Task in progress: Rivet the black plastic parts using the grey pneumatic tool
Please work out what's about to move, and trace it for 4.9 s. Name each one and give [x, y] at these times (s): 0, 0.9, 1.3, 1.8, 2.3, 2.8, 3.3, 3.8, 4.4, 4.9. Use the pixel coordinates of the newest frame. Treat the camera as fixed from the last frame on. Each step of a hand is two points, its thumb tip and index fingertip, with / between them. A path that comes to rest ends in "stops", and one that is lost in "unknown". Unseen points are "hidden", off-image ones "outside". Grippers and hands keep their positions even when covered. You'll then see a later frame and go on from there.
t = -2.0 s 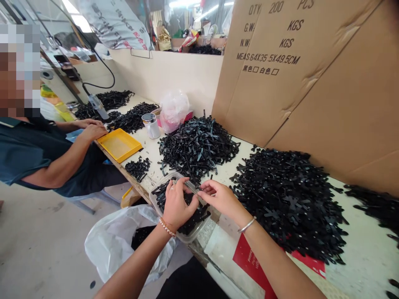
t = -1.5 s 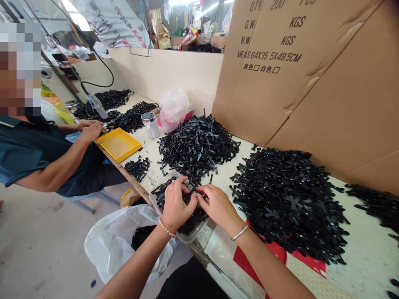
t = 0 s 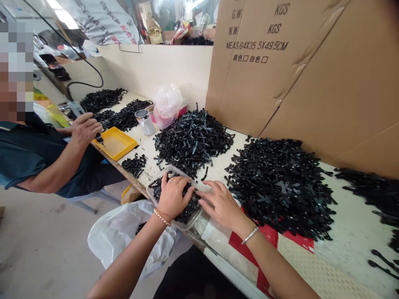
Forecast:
short flat black strip: [204, 174] [204, 174] [204, 174] [204, 174] [204, 174] [204, 174] [204, 174] hidden hidden [312, 290]
left hand: [192, 188]/[193, 182] [193, 192]/[195, 176] [194, 205]/[193, 185] [171, 205]/[174, 200] [177, 220]/[180, 217] [182, 223]/[187, 212] [183, 218]/[185, 202] [205, 174]/[203, 176] [263, 245]/[253, 223] outside/[317, 297]
right hand: [199, 200]/[194, 193] [204, 203]/[199, 193] [201, 203]/[196, 190] [193, 213]/[188, 207] [194, 199]/[191, 203] [194, 204]/[189, 202] [211, 214]/[203, 204] outside/[350, 296] [379, 262]/[354, 256] outside

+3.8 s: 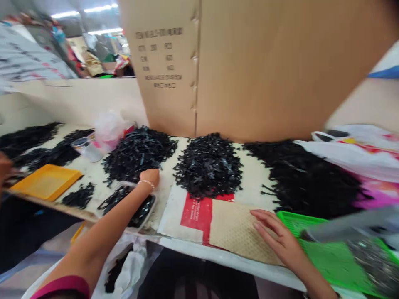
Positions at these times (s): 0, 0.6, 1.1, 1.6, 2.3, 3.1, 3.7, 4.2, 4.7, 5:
long black plastic arm with rounded ends: hidden hidden [217, 217] [226, 224] [217, 222] [195, 221] [204, 218] [210, 224] [214, 228] [213, 228]
cross-shaped black plastic part: hidden hidden hidden hidden hidden hidden [211, 201] [211, 212] [214, 215] [216, 211]
left hand: [157, 176]/[157, 179] [188, 204]/[187, 196] [216, 229]/[215, 218] [221, 235]/[218, 224] [218, 225]/[218, 230] [194, 214]/[195, 226] [201, 211]/[202, 222] [211, 218]/[211, 228] [213, 220]/[214, 229] [213, 222]/[213, 232]
right hand: [257, 225]/[251, 216] [268, 190]/[259, 193] [224, 224]/[225, 219] [235, 226]/[236, 232] [226, 222]/[223, 228] [226, 194]/[222, 192] [214, 204]/[216, 201] [214, 215]/[209, 202] [219, 217]/[216, 212] [220, 215]/[220, 209]

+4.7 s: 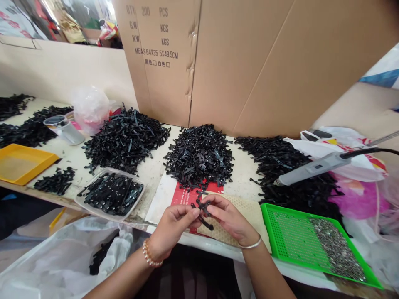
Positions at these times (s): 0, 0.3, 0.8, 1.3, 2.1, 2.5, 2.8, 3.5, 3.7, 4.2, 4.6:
grey pneumatic tool: [313, 169] [313, 169] [313, 169] [313, 169] [313, 169] [313, 169] [313, 169] [313, 169] [313, 169] [351, 189] [368, 213]
long black plastic arm with rounded ends: [202, 218] [201, 218] [206, 231] [203, 232] [201, 225] [201, 226] [195, 221] [206, 217] [218, 210] [249, 217] [249, 218]
cross-shaped black plastic part: [203, 206] [204, 201] [204, 206] [203, 206] [200, 205] [200, 205] [200, 204] [209, 216] [222, 211] [253, 219] [252, 219]
left hand: [201, 211]/[202, 219] [202, 213]/[200, 221] [208, 218]/[207, 228] [206, 219]/[203, 231] [204, 214]/[199, 225] [203, 214]/[196, 229] [199, 210]/[188, 197] [214, 221]/[213, 220] [223, 207]/[220, 208] [262, 216]/[251, 218] [261, 223]/[251, 220]
right hand: [208, 208]/[205, 203] [208, 205]/[209, 200] [208, 208]/[207, 201] [205, 207]/[203, 200] [203, 204]/[202, 198] [202, 206]/[201, 199] [205, 204]/[204, 199] [212, 228]/[213, 224] [260, 221]/[276, 206] [297, 183]/[301, 174] [310, 198]/[305, 195]

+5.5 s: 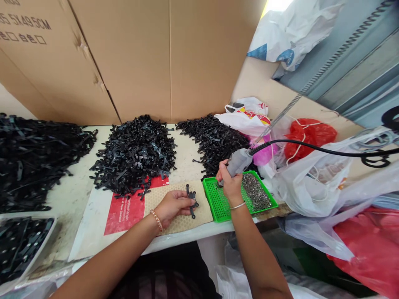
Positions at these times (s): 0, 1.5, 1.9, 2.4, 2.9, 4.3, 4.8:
grey pneumatic tool: [236, 164] [218, 168] [213, 168] [206, 167] [239, 164] [234, 181] [220, 186]
right hand: [220, 165]/[220, 164] [203, 167]/[204, 164] [198, 169]/[199, 166] [193, 171]/[194, 167] [224, 163]/[224, 161] [221, 174]/[220, 169] [208, 179]/[209, 176]

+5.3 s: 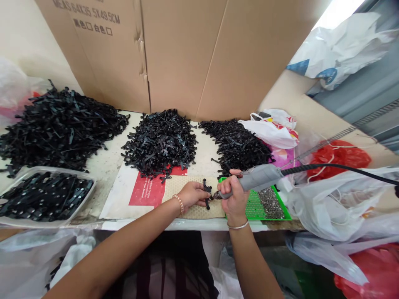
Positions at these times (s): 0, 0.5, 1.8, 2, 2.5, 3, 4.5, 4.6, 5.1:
grey pneumatic tool: [252, 179] [252, 181] [262, 165] [260, 165] [260, 166] [260, 166] [258, 166] [263, 166] [251, 171]
right hand: [232, 175]/[233, 173] [232, 176]/[233, 174] [247, 161]/[247, 161] [246, 162]/[245, 161] [245, 162]/[245, 162] [245, 162]/[244, 162] [243, 163]/[243, 163] [247, 162]/[249, 159] [231, 166]/[230, 166]

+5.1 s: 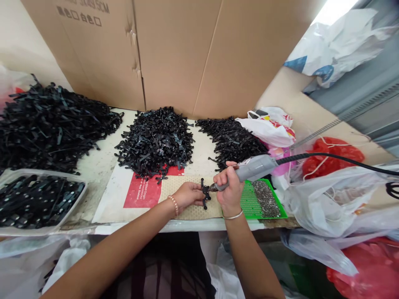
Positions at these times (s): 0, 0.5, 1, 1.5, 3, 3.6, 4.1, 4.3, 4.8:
grey pneumatic tool: [248, 171] [245, 171] [251, 173] [268, 169] [262, 149] [255, 165] [253, 166] stops
right hand: [229, 167]/[228, 166] [226, 167]/[226, 166] [230, 169]/[230, 166] [229, 189]/[225, 183] [238, 158]/[245, 148] [239, 163]/[239, 160] [236, 165]/[235, 164] stops

